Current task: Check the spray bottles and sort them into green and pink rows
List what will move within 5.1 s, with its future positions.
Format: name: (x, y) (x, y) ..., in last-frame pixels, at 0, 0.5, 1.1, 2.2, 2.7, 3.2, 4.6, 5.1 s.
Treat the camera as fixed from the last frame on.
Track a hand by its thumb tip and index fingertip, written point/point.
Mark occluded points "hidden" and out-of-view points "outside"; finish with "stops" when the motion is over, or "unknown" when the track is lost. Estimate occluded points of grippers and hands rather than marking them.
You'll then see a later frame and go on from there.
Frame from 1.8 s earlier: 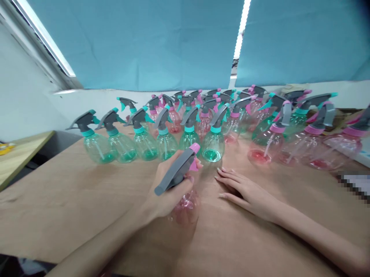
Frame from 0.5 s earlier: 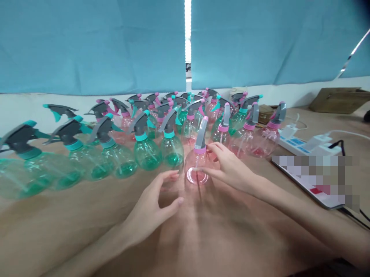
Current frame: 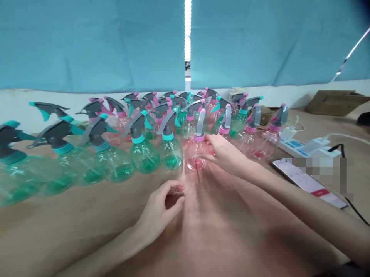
pink spray bottle: (224, 132) (224, 132) (224, 132) (231, 156) (204, 190) (176, 198) (133, 228) (135, 227)
left hand: (180, 197)/(184, 191) (181, 196)/(185, 190) (181, 196)/(185, 192) (182, 195)/(185, 190) (200, 216)/(188, 174) (186, 222)/(181, 184) (154, 203)/(159, 177) (155, 202)/(159, 184)
right hand: (199, 154)/(201, 146) (196, 151)/(198, 140) (233, 146)/(233, 141) (223, 157)/(230, 150) (195, 198)/(205, 179) (177, 211)/(180, 189) (172, 233)/(168, 200) (174, 230)/(169, 203)

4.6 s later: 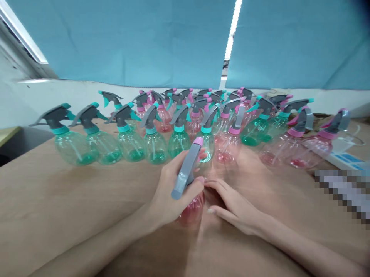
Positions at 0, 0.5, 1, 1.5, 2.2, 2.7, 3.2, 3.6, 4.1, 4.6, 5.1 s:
left hand: (203, 177)/(207, 156) (203, 176)/(206, 163) (202, 181)/(206, 179) (202, 183)/(211, 158) (203, 180)/(210, 157) (203, 180)/(211, 158) (199, 180)/(208, 163) (199, 180)/(202, 173) (200, 179)/(203, 160) stops
right hand: (208, 211)/(201, 184) (207, 209)/(201, 187) (210, 233)/(200, 188) (208, 242)/(199, 188) (208, 240)/(198, 191) (206, 231)/(198, 189) stops

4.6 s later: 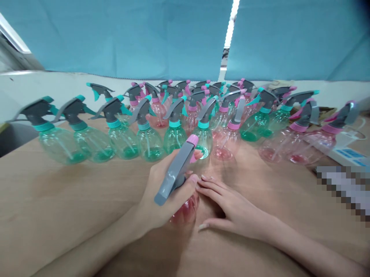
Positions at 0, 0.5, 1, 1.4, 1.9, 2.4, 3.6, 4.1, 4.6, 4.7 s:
left hand: (195, 179)/(198, 159) (195, 178)/(198, 158) (194, 177)/(196, 161) (194, 177)/(198, 156) (192, 179)/(197, 171) (199, 178)/(204, 160) (198, 182)/(205, 157) (199, 184)/(204, 175) (197, 179)/(203, 156) (199, 179)/(203, 155)

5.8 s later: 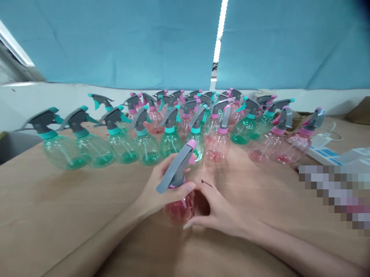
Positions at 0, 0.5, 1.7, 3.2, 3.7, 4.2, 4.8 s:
pink spray bottle: (180, 192) (181, 193) (248, 171) (244, 136) stops
smartphone: (336, 192) (336, 192) (336, 192) (336, 192) (323, 183) (330, 187) (329, 178)
left hand: (193, 183)/(194, 159) (191, 183)/(192, 168) (262, 183)/(255, 156) (225, 177)/(226, 170) (231, 183)/(232, 175) (243, 183)/(243, 176) (247, 182)/(247, 176)
right hand: (184, 230)/(183, 192) (185, 228)/(181, 194) (249, 189)/(251, 162) (277, 158)/(279, 147) (320, 190)/(352, 180) (331, 193)/(355, 186) (325, 176)/(334, 166)

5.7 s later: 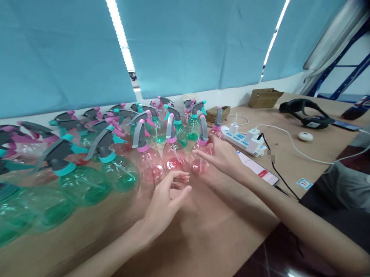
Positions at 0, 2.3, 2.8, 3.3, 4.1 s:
pink spray bottle: (202, 151) outside outside outside outside
left hand: (187, 186)/(187, 179) outside/(11, 271) outside/(14, 273) outside/(28, 251) outside/(28, 243)
right hand: (196, 151)/(203, 143) outside/(104, 247) outside/(103, 249) outside/(99, 251) outside/(98, 252)

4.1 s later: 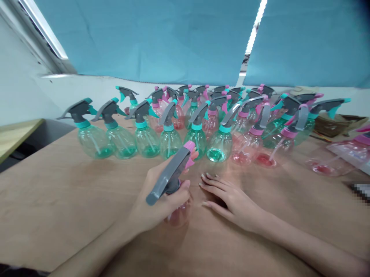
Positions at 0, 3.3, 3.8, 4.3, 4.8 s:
left hand: (189, 183)/(196, 154) (184, 187)/(197, 165) unknown

